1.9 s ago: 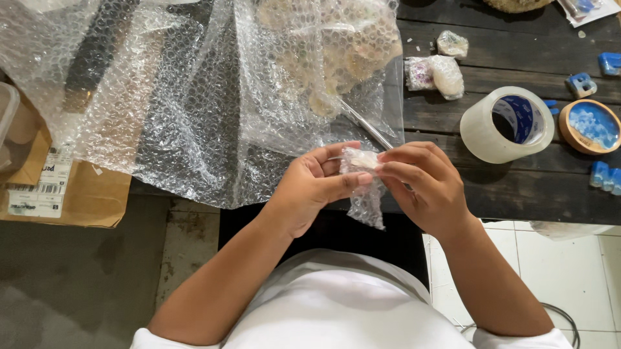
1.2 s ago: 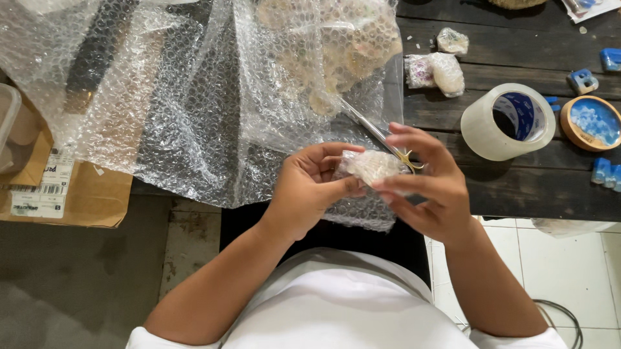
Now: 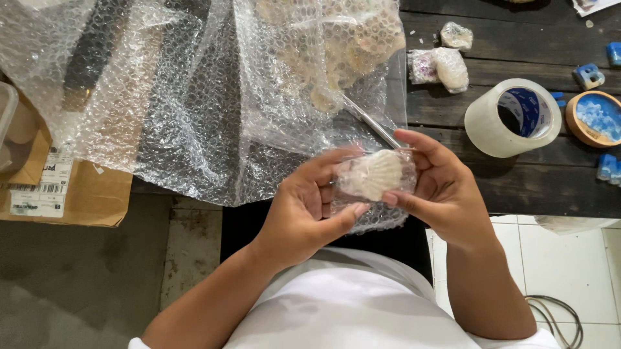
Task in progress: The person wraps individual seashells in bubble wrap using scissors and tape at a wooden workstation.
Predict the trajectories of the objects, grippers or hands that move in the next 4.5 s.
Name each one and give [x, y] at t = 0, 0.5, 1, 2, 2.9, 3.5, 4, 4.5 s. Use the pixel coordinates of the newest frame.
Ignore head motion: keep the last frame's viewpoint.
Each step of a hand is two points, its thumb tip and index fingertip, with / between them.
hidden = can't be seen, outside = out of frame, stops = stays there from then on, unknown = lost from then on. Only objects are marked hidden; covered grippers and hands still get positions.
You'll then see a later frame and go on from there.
small seashell in bubble wrap: [374, 176] [371, 191] [370, 189] [352, 167] [355, 152] [362, 183] [353, 169] [355, 175]
left hand: [365, 208]/[359, 149] [357, 202]/[361, 182] [351, 194]/[359, 195] [345, 176]/[338, 157] [353, 162]/[345, 151] [365, 188]/[360, 181] [359, 174]/[354, 166] [365, 175]/[361, 170]
right hand: [387, 204]/[397, 136] [389, 196]/[388, 179] [403, 186]/[380, 164] [379, 179]/[390, 145] [372, 156]/[376, 145] [378, 178]/[378, 164] [387, 156]/[379, 139] [374, 169]/[373, 151]

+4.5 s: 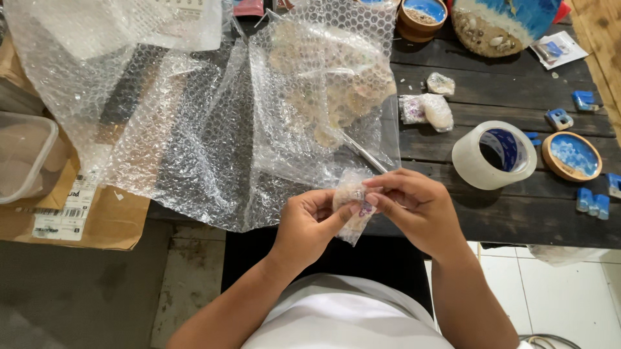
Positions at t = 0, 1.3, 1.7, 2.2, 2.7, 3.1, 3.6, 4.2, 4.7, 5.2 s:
small seashell in bubble wrap: [353, 204] [352, 209] [379, 255] [375, 246] [376, 241] [375, 237] [370, 230] [363, 235] [368, 230] [370, 228]
roll of clear packing tape: [494, 155] [494, 155] [452, 181] [358, 192] [358, 189] [361, 189] [354, 184] stops
left hand: [362, 204]/[359, 199] [354, 211]/[354, 214] [376, 256]/[385, 254] [372, 251]/[374, 236] [370, 245]/[371, 230] [372, 239]/[372, 231] [365, 233]/[366, 225] stops
right hand: [370, 198]/[369, 182] [498, 173]/[506, 157] [456, 223]/[464, 202] [380, 222]/[396, 191] [387, 193]/[389, 189] [399, 200]/[391, 204] [379, 255]/[403, 181] [373, 228]/[368, 220] [390, 192]/[382, 168] [380, 186]/[376, 187]

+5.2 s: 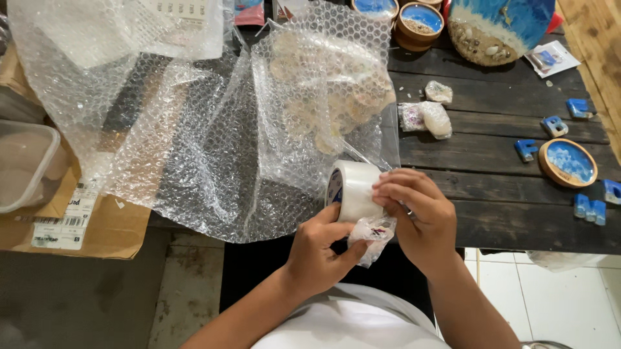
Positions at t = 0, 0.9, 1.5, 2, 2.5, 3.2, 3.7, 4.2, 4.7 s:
small seashell in bubble wrap: [372, 237] [358, 226] [350, 231] [344, 226] [342, 222] [348, 170] [342, 174] stops
roll of clear packing tape: [356, 192] [432, 230] [414, 292] [403, 280] [400, 278] [387, 212] [376, 204] [378, 208] [374, 203]
left hand: [368, 239]/[368, 231] [343, 220]/[350, 212] [350, 233]/[359, 232] [343, 232]/[353, 227] [341, 234]/[356, 231] [351, 174]/[369, 171] [341, 174]/[352, 177] [346, 174]/[362, 171] [330, 177]/[349, 160]
right hand: [381, 195]/[377, 195] [476, 214]/[467, 212] [374, 235]/[370, 239] [365, 226]/[364, 228] [362, 225]/[360, 227] [367, 163]/[369, 152] [366, 201]/[364, 181] [375, 201]/[365, 177] [371, 230]/[387, 177]

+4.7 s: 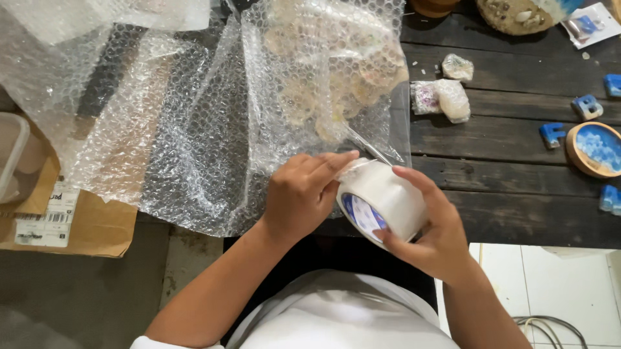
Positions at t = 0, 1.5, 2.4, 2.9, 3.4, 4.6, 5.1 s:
small seashell in bubble wrap: [345, 171] [330, 155] [338, 149] [353, 141] [348, 143] [334, 115] [325, 109]
roll of clear packing tape: [382, 204] [382, 192] [375, 225] [372, 190] [362, 209] [361, 184] [366, 174]
left hand: [332, 173]/[355, 154] [332, 167]/[332, 145] [334, 153]/[335, 135] [349, 148]/[356, 127] [345, 136]/[355, 120] [329, 117]/[328, 103] [319, 106]/[322, 103]
right hand: [378, 234]/[398, 175] [405, 250]/[422, 139] [369, 242]/[361, 165] [370, 178]/[383, 129] [361, 133]/[366, 117] [353, 210]/[362, 201] [354, 205]/[366, 189]

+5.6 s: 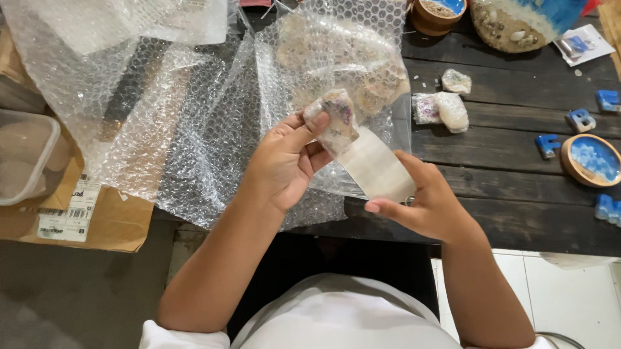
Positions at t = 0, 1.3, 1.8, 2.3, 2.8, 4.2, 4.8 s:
small seashell in bubble wrap: [332, 116] [407, 170] [393, 176] [376, 158] [348, 164] [348, 178] [377, 86]
roll of clear packing tape: [376, 168] [376, 194] [378, 203] [376, 203] [358, 184] [361, 154] [365, 151]
left hand: [324, 113]/[327, 111] [383, 200]/[374, 179] [397, 218]/[371, 170] [384, 182]/[369, 177] [371, 178]/[363, 175] [348, 185]/[351, 175] [380, 107]/[378, 108]
right hand: [363, 204]/[374, 177] [411, 179]/[408, 167] [406, 187]/[414, 135] [371, 236]/[384, 197] [340, 219]/[363, 193] [385, 139]/[368, 155] [443, 220]/[446, 218]

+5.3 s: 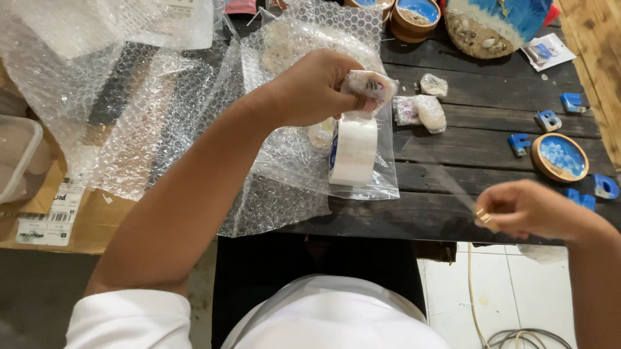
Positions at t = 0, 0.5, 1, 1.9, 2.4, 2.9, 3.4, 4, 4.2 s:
small seashell in bubble wrap: [369, 89] [360, 78] [369, 80] [353, 121] [332, 128] [335, 136] [340, 143] [342, 141] [344, 140]
gold-handled scissors: [464, 198] [445, 143] [414, 131] [421, 144] [443, 177] [459, 188] stops
left hand: [373, 106]/[365, 111] [360, 97]/[363, 95] [366, 98]/[370, 100] [366, 136]/[372, 125] [353, 136]/[351, 131] [353, 139]/[355, 140] [361, 147]/[363, 149] [359, 151]/[343, 125] [361, 150]/[346, 121]
right hand: [480, 226]/[478, 225] [482, 184]/[481, 146] [460, 159]/[460, 132] [445, 171]/[451, 155] [446, 208]/[476, 197] [432, 184]/[437, 168] [363, 160]/[379, 133] [367, 160]/[371, 142] [370, 158]/[375, 140]

